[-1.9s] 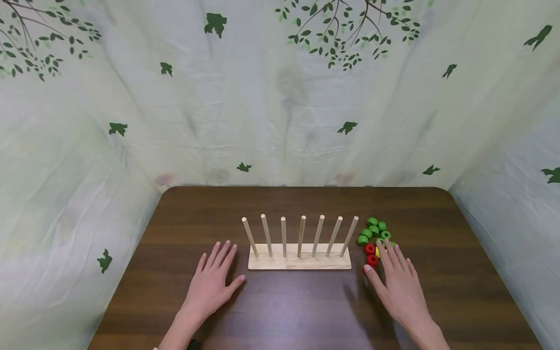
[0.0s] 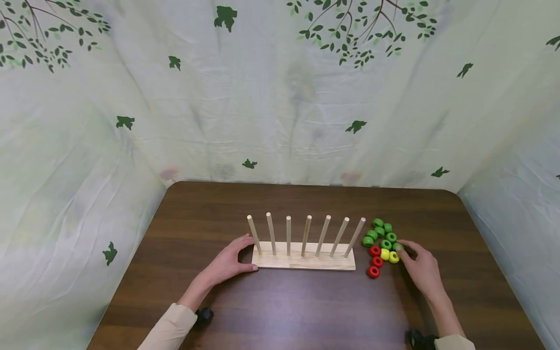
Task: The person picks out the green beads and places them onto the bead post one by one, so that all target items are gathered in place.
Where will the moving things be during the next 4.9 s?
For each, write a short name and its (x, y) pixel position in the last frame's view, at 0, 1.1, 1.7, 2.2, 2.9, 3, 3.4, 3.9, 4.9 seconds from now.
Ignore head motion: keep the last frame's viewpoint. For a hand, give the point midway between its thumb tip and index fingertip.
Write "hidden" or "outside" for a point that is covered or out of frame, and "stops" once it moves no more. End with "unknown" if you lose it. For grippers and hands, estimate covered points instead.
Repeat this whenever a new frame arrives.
green wooden bead: (397, 247) (403, 247) (399, 244) (392, 240) (392, 229) (393, 227) (392, 221) (390, 214) (367, 200)
right hand: (389, 244) (394, 243) (387, 241) (381, 239) (383, 228) (382, 227) (383, 220) (381, 214) (358, 204)

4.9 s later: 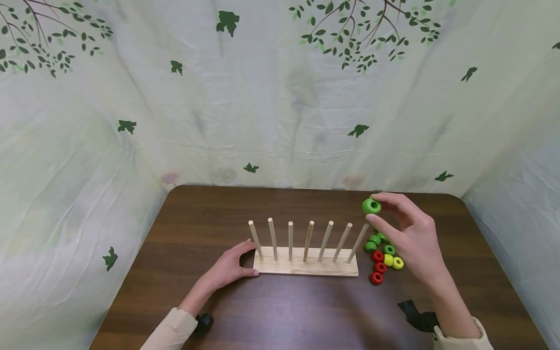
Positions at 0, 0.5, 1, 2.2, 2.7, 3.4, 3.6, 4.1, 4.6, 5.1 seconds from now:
green wooden bead: (371, 206) (351, 203) (331, 197) (289, 204) (274, 205) (253, 209) (250, 211) (249, 220) (250, 223) (250, 225)
right hand: (362, 210) (342, 206) (323, 203) (279, 206) (264, 208) (245, 211) (241, 214) (240, 222) stops

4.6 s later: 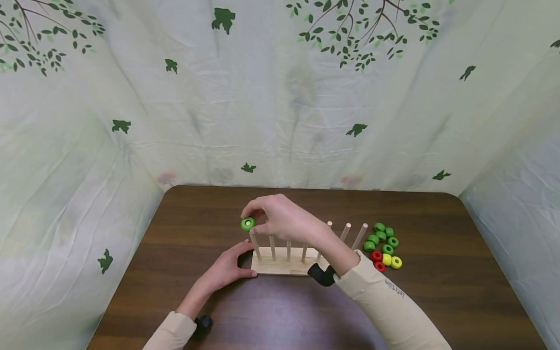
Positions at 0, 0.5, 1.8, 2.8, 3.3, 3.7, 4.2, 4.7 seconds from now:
green wooden bead: (248, 224) (248, 225) (259, 259) stops
right hand: (239, 228) (240, 226) (267, 254) (315, 274) (350, 272) (372, 263) (390, 251) (390, 243)

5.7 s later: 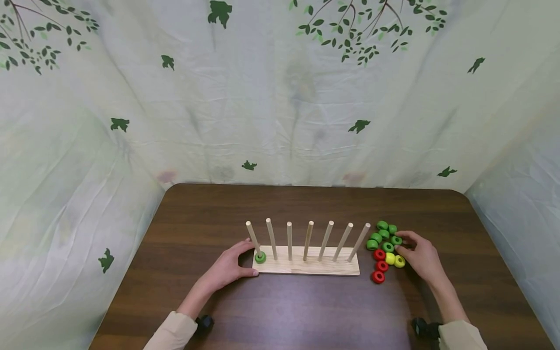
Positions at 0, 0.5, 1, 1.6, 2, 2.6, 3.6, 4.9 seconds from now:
green wooden bead: (396, 241) (399, 241) (403, 237) (398, 230) (397, 223) (391, 214) (360, 205) (301, 208)
right hand: (388, 240) (390, 240) (395, 235) (389, 228) (388, 223) (383, 214) (351, 211) (293, 212)

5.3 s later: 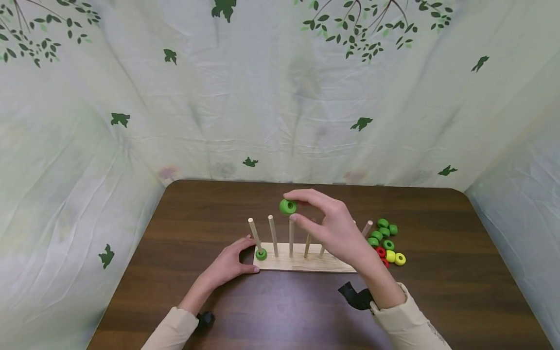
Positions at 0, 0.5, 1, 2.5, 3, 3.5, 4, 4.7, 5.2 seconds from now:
green wooden bead: (288, 207) (268, 208) (254, 212) (261, 250) stops
right hand: (280, 210) (261, 212) (245, 214) (243, 220) (249, 228) (267, 251) (290, 263) (330, 267) (359, 261)

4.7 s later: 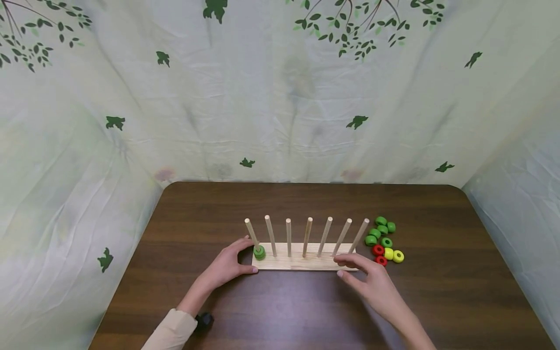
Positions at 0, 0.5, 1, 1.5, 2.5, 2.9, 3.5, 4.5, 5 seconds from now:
green wooden bead: (387, 242) (387, 242) (387, 242) (387, 242) (387, 236) (388, 238) (390, 236) (384, 214) (375, 201)
right hand: (328, 266) (357, 260) (373, 246) (377, 240) (376, 234) (377, 236) (381, 234) (377, 216) (368, 204)

